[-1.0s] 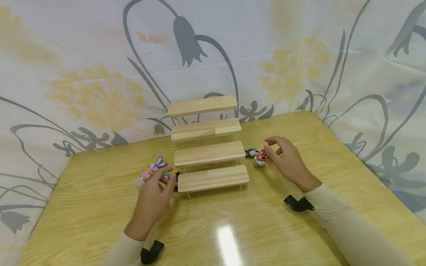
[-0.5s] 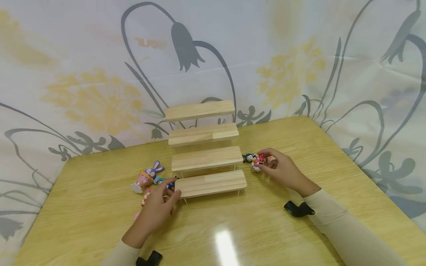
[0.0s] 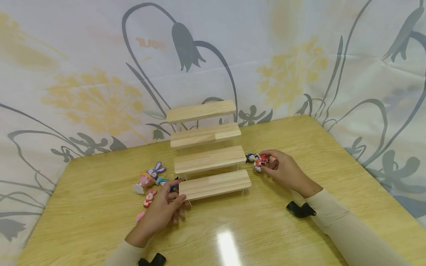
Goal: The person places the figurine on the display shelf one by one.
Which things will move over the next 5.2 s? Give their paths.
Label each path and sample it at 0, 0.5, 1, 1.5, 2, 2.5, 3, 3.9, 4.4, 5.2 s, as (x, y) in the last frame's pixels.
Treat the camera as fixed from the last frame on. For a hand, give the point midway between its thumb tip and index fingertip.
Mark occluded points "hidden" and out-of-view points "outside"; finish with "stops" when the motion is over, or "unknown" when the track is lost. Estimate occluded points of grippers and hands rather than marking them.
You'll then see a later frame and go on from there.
pink bear figurine with red hat: (262, 161) (264, 164) (265, 159) (262, 158) (248, 153) (234, 142) (223, 137) (193, 127) (181, 128) (178, 128)
right hand: (260, 161) (259, 166) (261, 159) (261, 157) (246, 151) (233, 141) (220, 132) (191, 125) (178, 125) (178, 123)

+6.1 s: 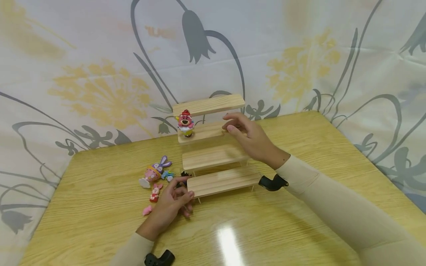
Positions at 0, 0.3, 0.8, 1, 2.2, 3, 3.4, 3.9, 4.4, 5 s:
right hand: (226, 123) (246, 130) (260, 134) (260, 135) (259, 148) (258, 151) (258, 152) (258, 153) (258, 153) (257, 148)

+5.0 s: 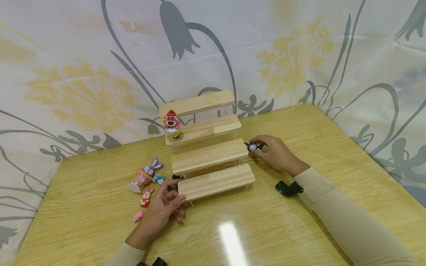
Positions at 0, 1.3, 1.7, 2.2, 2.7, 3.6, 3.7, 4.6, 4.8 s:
dark blue hooded figurine: (254, 147) (254, 135) (252, 135) (248, 138) (240, 136) (214, 123) (211, 124) (198, 124) (198, 124)
right hand: (251, 146) (253, 134) (252, 135) (248, 138) (240, 136) (213, 121) (210, 122) (198, 123) (199, 123)

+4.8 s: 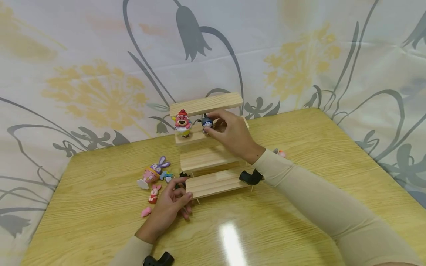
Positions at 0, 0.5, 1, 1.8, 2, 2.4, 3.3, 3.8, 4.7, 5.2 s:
right hand: (208, 123) (210, 123) (226, 139) (260, 142) (267, 142) (275, 141) (276, 150) (276, 151) (275, 152) (274, 147)

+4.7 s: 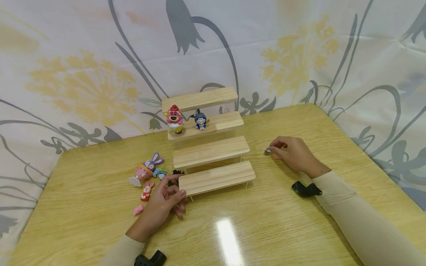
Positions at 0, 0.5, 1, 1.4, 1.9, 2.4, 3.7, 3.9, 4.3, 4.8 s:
tiny grey long-eared figurine: (268, 151) (266, 146) (257, 131) (242, 122) (226, 118) (221, 118) stops
right hand: (270, 149) (270, 144) (262, 129) (248, 119) (231, 116) (223, 117) (226, 115) (234, 117) (253, 127) (268, 141)

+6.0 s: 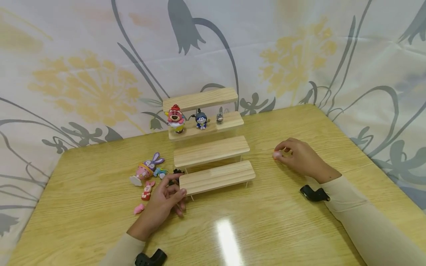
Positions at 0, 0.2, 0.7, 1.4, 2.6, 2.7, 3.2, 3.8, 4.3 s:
small round pink figurine with orange top: (277, 154) (277, 154) (277, 154) (276, 156) (277, 157) (277, 156) (276, 154) (267, 138) (250, 122)
right hand: (275, 154) (276, 155) (276, 155) (275, 155) (275, 156) (274, 156) (274, 154) (265, 137) (248, 122)

